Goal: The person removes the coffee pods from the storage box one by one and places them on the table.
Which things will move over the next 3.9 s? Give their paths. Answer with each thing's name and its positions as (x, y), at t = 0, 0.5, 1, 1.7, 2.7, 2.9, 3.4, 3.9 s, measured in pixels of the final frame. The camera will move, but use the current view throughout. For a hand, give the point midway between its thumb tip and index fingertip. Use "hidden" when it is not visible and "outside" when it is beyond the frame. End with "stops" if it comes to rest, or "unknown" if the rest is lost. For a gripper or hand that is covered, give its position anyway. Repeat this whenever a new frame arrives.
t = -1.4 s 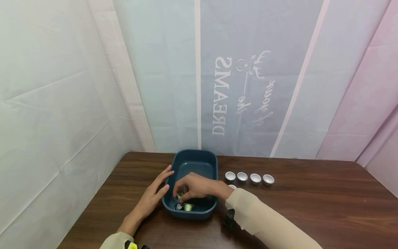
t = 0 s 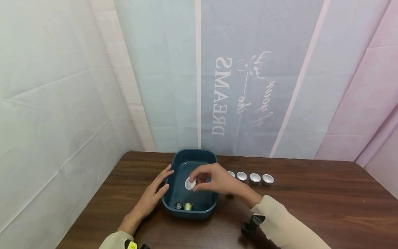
green coffee pod with silver lid: (191, 183) (204, 177) (220, 175) (240, 177) (249, 186) (247, 189) (246, 193) (246, 193)
right hand: (194, 188) (209, 182) (227, 181) (246, 182) (254, 192) (253, 195) (252, 199) (250, 199)

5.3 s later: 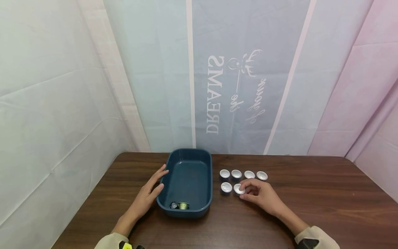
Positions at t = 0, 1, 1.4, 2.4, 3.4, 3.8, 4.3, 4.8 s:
right hand: (245, 196) (245, 195) (248, 190) (230, 181) (184, 194) (176, 197) (173, 204) (173, 207)

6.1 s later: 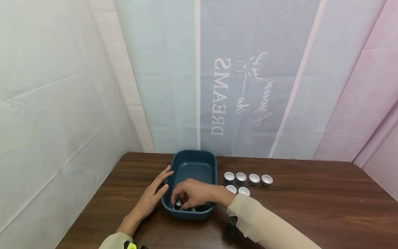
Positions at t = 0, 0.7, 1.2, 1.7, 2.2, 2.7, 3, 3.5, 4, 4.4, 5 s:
dark gray coffee pod with silver lid: (178, 204) (181, 195) (188, 190) (205, 180) (218, 176) (223, 174) (227, 173) (239, 170) (251, 174) (260, 183) (263, 189)
right hand: (178, 210) (181, 200) (189, 194) (209, 184) (221, 177) (224, 173) (230, 174) (244, 173) (257, 178) (267, 188) (270, 194)

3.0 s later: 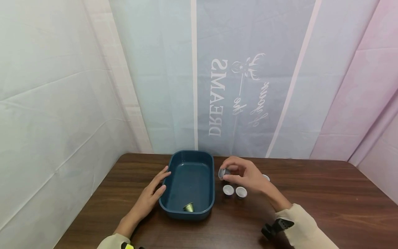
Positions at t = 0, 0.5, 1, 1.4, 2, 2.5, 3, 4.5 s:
dark gray coffee pod with silver lid: (224, 174) (236, 170) (248, 174) (257, 183) (259, 189) (258, 193) stops
right hand: (227, 175) (241, 174) (254, 178) (263, 188) (266, 194) (265, 199) (263, 202) (262, 195)

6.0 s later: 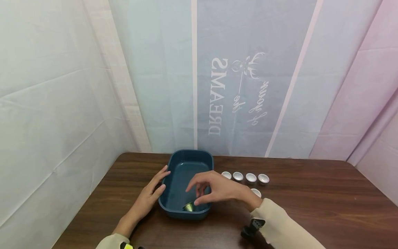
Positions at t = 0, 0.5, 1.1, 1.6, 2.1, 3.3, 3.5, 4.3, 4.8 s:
green coffee pod with silver lid: (188, 207) (188, 207) (186, 207) (184, 205) (182, 203) (182, 199) (181, 197) (187, 182) (195, 177)
right hand: (194, 199) (188, 203) (183, 208) (182, 204) (181, 204) (181, 204) (181, 202) (187, 189) (197, 182)

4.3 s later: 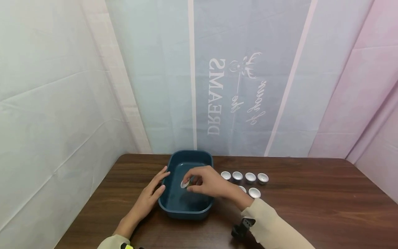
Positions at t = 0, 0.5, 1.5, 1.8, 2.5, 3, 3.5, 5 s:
green coffee pod with silver lid: (187, 183) (195, 177) (228, 170) (237, 169) (258, 170) (268, 178) (273, 186) (268, 193)
right hand: (187, 189) (196, 182) (232, 176) (241, 175) (263, 176) (272, 182) (279, 191) (272, 198)

